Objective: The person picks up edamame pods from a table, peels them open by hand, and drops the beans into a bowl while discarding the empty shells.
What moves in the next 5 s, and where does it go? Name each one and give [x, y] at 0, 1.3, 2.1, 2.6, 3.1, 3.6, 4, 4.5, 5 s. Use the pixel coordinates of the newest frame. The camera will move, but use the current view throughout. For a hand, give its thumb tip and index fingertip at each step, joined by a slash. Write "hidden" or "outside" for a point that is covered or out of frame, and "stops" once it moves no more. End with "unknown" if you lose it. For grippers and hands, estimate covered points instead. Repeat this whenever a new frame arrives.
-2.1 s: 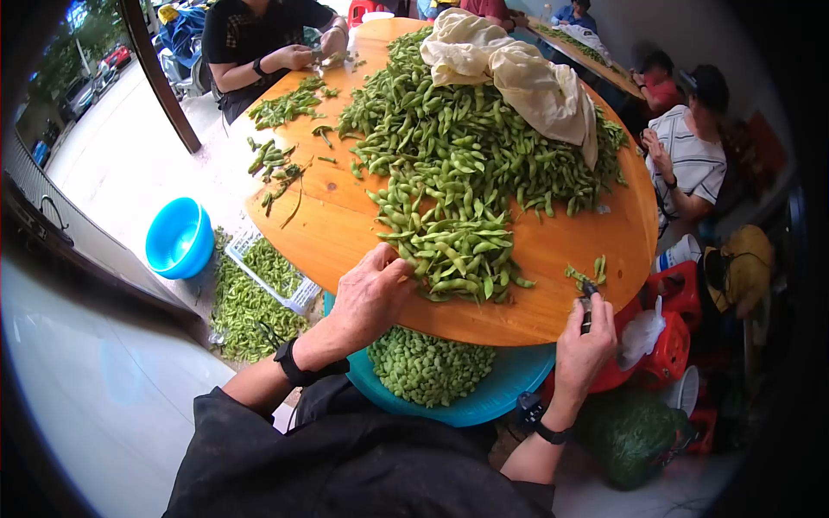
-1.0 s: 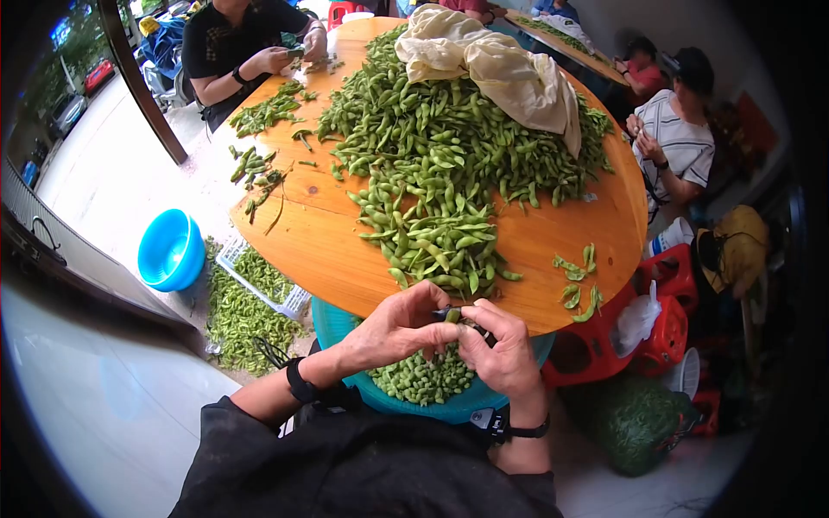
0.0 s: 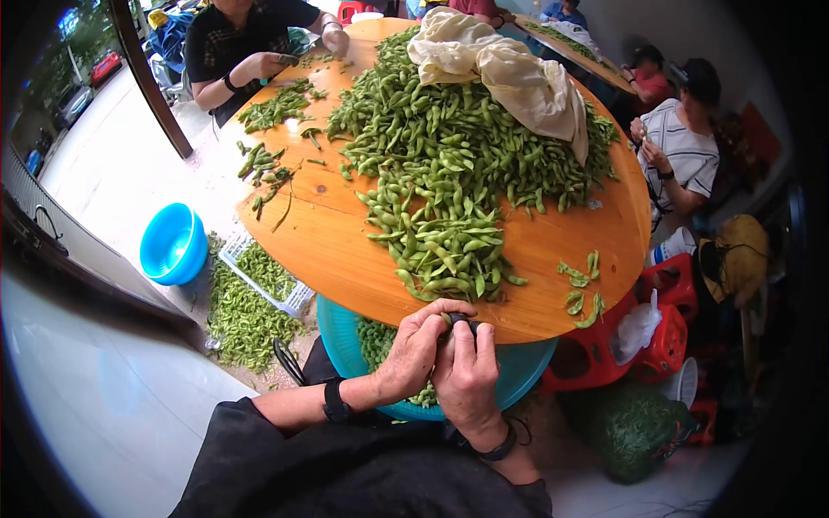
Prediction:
small black pod-shelling tool: [462, 325] [479, 332] [484, 337] [591, 306] [485, 314] [477, 325] [487, 335] [476, 339] [472, 320]
green edamame pod: [444, 321] [471, 322] [468, 331] [559, 300] hidden hidden hidden hidden hidden
green edamame pod: hidden hidden hidden hidden [469, 296] [468, 315] [473, 333] [459, 334] [456, 316]
left hand: [452, 328]/[454, 334] [453, 337]/[452, 332] [437, 354]/[450, 350] [444, 345]/[456, 329] [450, 305]/[449, 302] [448, 328]/[444, 320] [456, 338]/[454, 343] [458, 346]/[465, 325] [450, 326]/[474, 313]
right hand: [451, 336]/[455, 322] [461, 338]/[467, 324] [469, 344]/[474, 326] [579, 309]/[587, 296] [478, 320]/[470, 300] [474, 333]/[463, 315] [477, 345]/[469, 333] [470, 348]/[469, 336] [463, 335]/[469, 322]

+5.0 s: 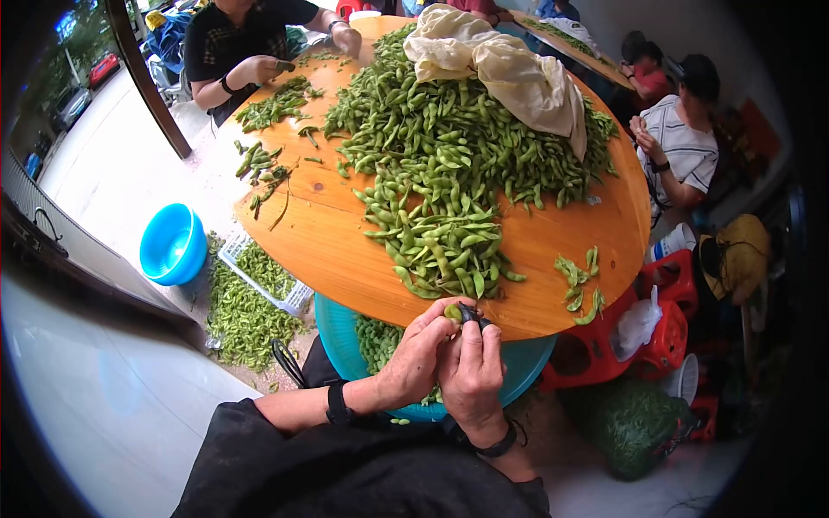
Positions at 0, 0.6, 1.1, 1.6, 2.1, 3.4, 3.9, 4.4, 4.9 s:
small black pod-shelling tool: [470, 317] [481, 331] [481, 332] [483, 333] [461, 338] [494, 304] [479, 317] [477, 333] [464, 318]
green edamame pod: [453, 313] [464, 324] [452, 321] [446, 327] [447, 316] [554, 319] stops
green edamame pod: hidden hidden hidden hidden hidden [474, 280] [471, 308] [460, 320] [449, 313]
left hand: [448, 324]/[472, 310] [453, 321]/[456, 346] [448, 326]/[458, 331] [444, 330]/[451, 331] [444, 323]/[449, 330] [459, 292]/[460, 283] [458, 319]/[453, 311] [466, 330]/[458, 318] [451, 321]/[465, 313]
right hand: [461, 332]/[467, 319] [481, 332]/[467, 323] [457, 340]/[470, 320] [460, 344]/[468, 325] [450, 347]/[457, 329] [489, 311]/[482, 289] [476, 322]/[462, 305] [462, 341]/[464, 325] [455, 331]/[458, 316]

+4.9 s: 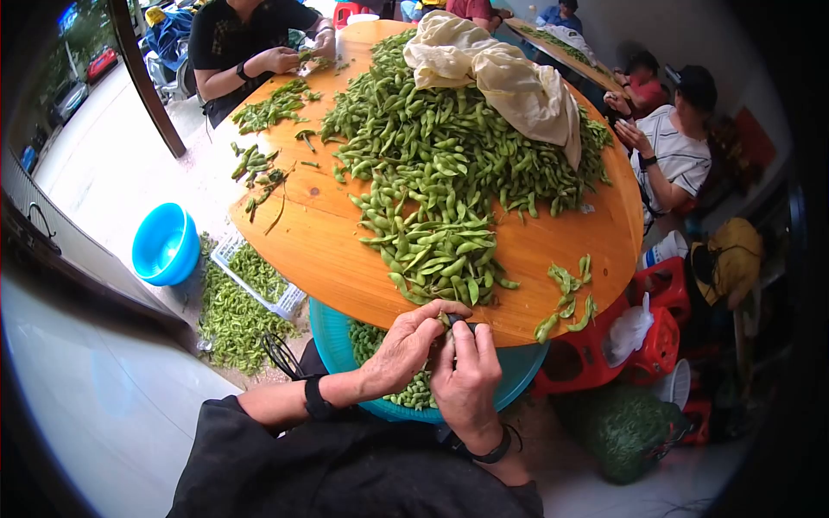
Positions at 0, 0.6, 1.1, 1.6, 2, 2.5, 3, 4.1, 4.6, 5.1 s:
small black pod-shelling tool: [460, 325] [461, 324] [490, 334] [570, 300] [538, 315] [498, 305] [485, 312] [482, 315] [481, 324] [499, 317]
green edamame pod: [444, 320] [444, 326] [468, 333] [553, 286] [553, 276] stops
green edamame pod: hidden hidden hidden hidden hidden [484, 301] [470, 310] [466, 313] [463, 326] [476, 328]
left hand: [447, 328]/[460, 320] [449, 354]/[446, 338] [457, 328]/[460, 345] [456, 371]/[467, 367] [473, 293]/[496, 272] [477, 308]/[474, 306] [467, 311]/[463, 317] [463, 323]/[448, 310] [457, 331]/[452, 339] [462, 327]/[462, 340]
right hand: [451, 338]/[453, 322] [458, 337]/[459, 325] [480, 341]/[471, 336] [569, 308]/[574, 293] [539, 320]/[541, 305] [495, 313]/[485, 296] [477, 322]/[470, 312] [478, 330]/[483, 313] [477, 333]/[470, 322] [496, 323]/[485, 309]

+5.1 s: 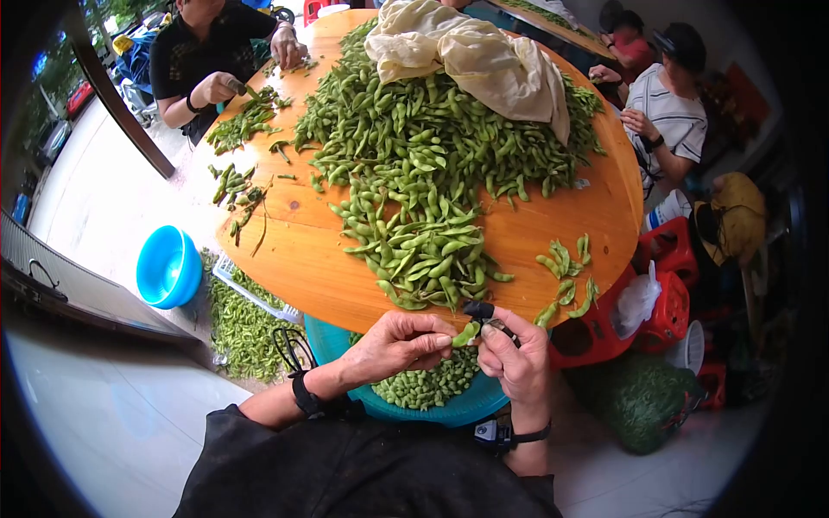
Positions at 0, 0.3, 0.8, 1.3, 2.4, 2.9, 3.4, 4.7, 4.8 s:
small black pod-shelling tool: [488, 321] [477, 328] [475, 326] [473, 330] [477, 330] [478, 327] [508, 321] [482, 294] [479, 295]
green edamame pod: [465, 334] [471, 319] [471, 323] [462, 321] [465, 342] [462, 345] [482, 341] hidden hidden
left hand: [450, 336]/[452, 347] [455, 329]/[453, 332] [450, 331]/[452, 336] [447, 322]/[442, 336] [463, 360]/[453, 363] [457, 348]/[459, 363] [447, 363]/[465, 359] [459, 295]/[458, 302] [455, 294]/[457, 304]
right hand: [485, 328]/[474, 313] [473, 340]/[462, 323] [469, 336]/[461, 328] [460, 336]/[454, 325] [460, 342]/[462, 322] [464, 339]/[463, 320] [493, 330]/[497, 320] [481, 305]/[469, 288] [479, 305]/[467, 289]

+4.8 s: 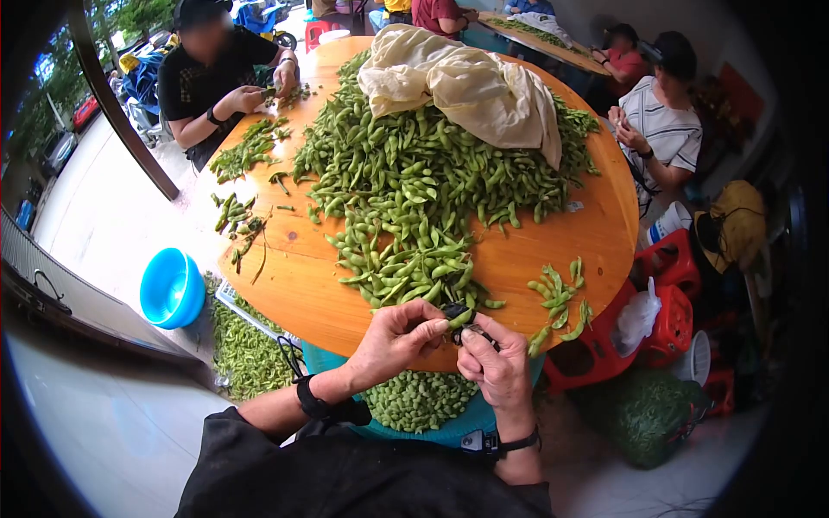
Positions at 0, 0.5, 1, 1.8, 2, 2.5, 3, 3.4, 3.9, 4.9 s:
small black pod-shelling tool: [466, 322] [460, 337] [457, 346] [452, 333] [457, 331] [464, 339] [485, 335] [469, 341] [466, 338] [467, 328]
green edamame pod: [460, 319] [448, 343] [439, 340] [438, 333] [440, 331] [449, 335] [444, 332] [439, 330] [440, 331] [553, 306]
left hand: [443, 322]/[445, 331] [432, 335]/[441, 341] [431, 345]/[440, 327] [426, 339]/[445, 317] [434, 336]/[455, 315] [441, 339]/[458, 326] [441, 332]/[451, 329] [435, 331]/[445, 332] [439, 338]/[446, 335] [442, 338]/[440, 326]
right hand: [466, 332]/[455, 317] [455, 348]/[445, 341] [445, 356]/[444, 343] [446, 345]/[447, 333] [452, 343]/[453, 331] [460, 345]/[464, 335] [465, 343]/[478, 331] [454, 349]/[466, 337] [454, 349]/[464, 333] [464, 338]/[454, 323]

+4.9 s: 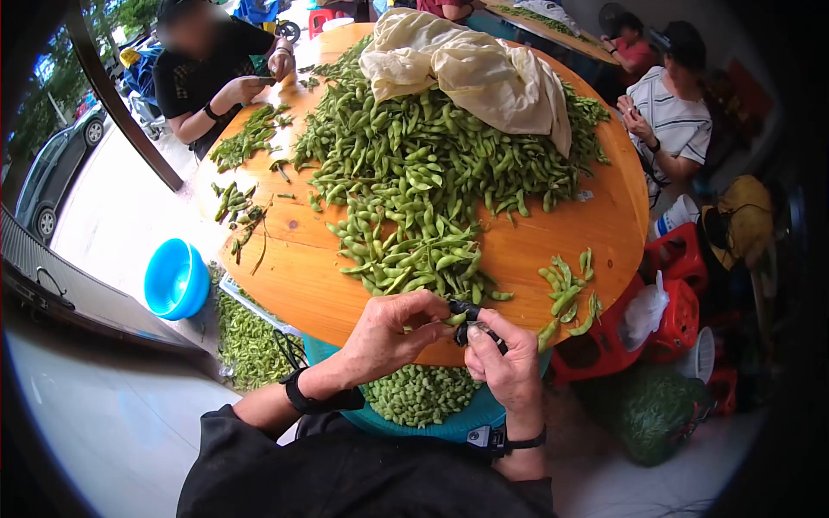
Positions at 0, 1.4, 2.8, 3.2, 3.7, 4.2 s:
small black pod-shelling tool: [473, 322] [458, 333] [504, 327] [458, 328] [461, 332] [473, 321]
green edamame pod: [455, 320] [443, 338] [588, 304] stops
green edamame pod: hidden hidden hidden [451, 323] [452, 329] [469, 319]
left hand: [447, 333]/[444, 320] [437, 334]/[429, 344] [409, 297]/[403, 290] [434, 340]/[434, 332] [443, 337]/[437, 315] [453, 324]/[449, 303]
right hand: [469, 333]/[459, 316] [453, 345]/[452, 336] [504, 334]/[504, 315] [458, 338]/[448, 324] [458, 342]/[452, 328] [473, 327]/[462, 316]

